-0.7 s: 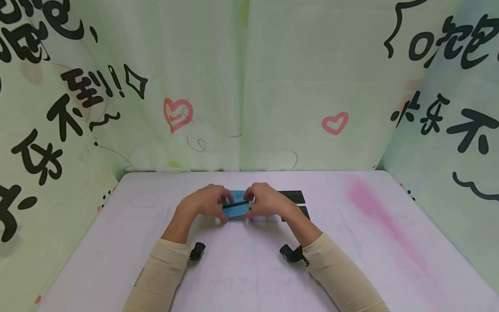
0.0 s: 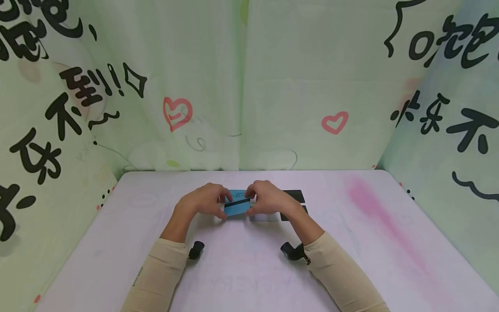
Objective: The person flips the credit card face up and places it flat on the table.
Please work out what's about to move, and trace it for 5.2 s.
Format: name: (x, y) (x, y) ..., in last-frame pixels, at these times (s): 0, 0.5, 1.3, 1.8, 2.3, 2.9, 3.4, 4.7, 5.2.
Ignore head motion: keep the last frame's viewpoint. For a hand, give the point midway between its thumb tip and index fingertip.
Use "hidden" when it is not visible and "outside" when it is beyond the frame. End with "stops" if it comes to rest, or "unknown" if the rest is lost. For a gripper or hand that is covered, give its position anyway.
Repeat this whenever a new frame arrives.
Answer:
blue VIP card: (237, 207) (238, 206) (242, 207) (244, 207) (245, 206) (247, 204) (246, 203) (242, 203) (240, 203)

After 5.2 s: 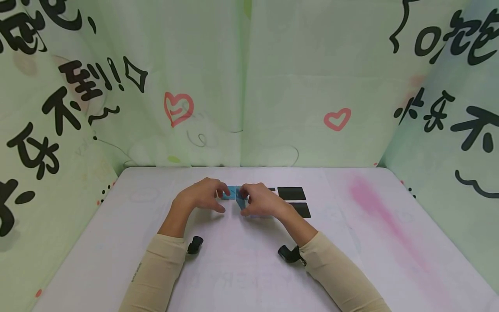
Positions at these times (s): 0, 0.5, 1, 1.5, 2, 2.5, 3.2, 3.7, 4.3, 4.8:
blue VIP card: (241, 200) (240, 200) (237, 201) (236, 202) (234, 203) (234, 204) (234, 206) stops

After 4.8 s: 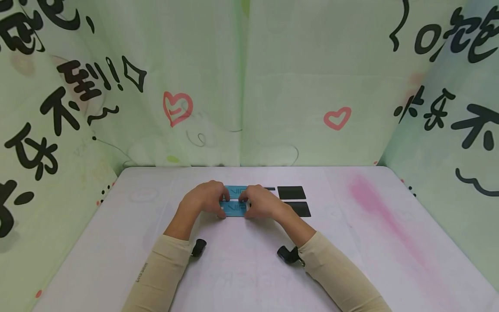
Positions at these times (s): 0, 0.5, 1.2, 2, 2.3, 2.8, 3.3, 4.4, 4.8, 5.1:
left hand: (234, 208) (234, 208) (234, 208) (238, 205) (238, 202) (244, 197) (252, 191) (263, 192) stops
right hand: (249, 207) (249, 207) (250, 207) (254, 200) (256, 198) (261, 193) (271, 187) (279, 190) stops

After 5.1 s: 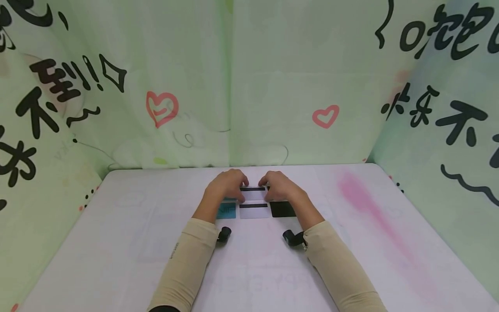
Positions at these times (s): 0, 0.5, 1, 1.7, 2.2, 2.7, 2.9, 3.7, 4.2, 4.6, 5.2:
white card with magnetic stripe: (253, 193) (253, 193) (253, 190) (254, 189) (257, 188) (261, 186) (262, 186) (265, 184) stops
right hand: (269, 191) (269, 191) (268, 190) (269, 187) (271, 184) (274, 180) (274, 179) (275, 175) stops

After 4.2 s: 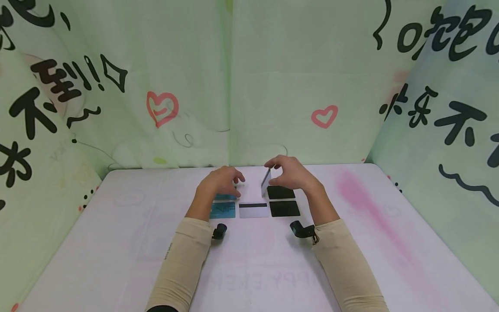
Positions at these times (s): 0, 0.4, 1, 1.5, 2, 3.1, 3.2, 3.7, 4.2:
right hand: (274, 174) (273, 174) (271, 176) (269, 177) (267, 177) (266, 180) stops

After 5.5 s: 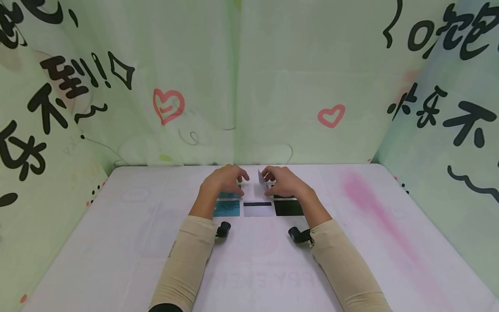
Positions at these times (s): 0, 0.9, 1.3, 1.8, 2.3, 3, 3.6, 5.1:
white card with magnetic stripe: (263, 179) (261, 181) (260, 182) (259, 184) (257, 185) (257, 188) stops

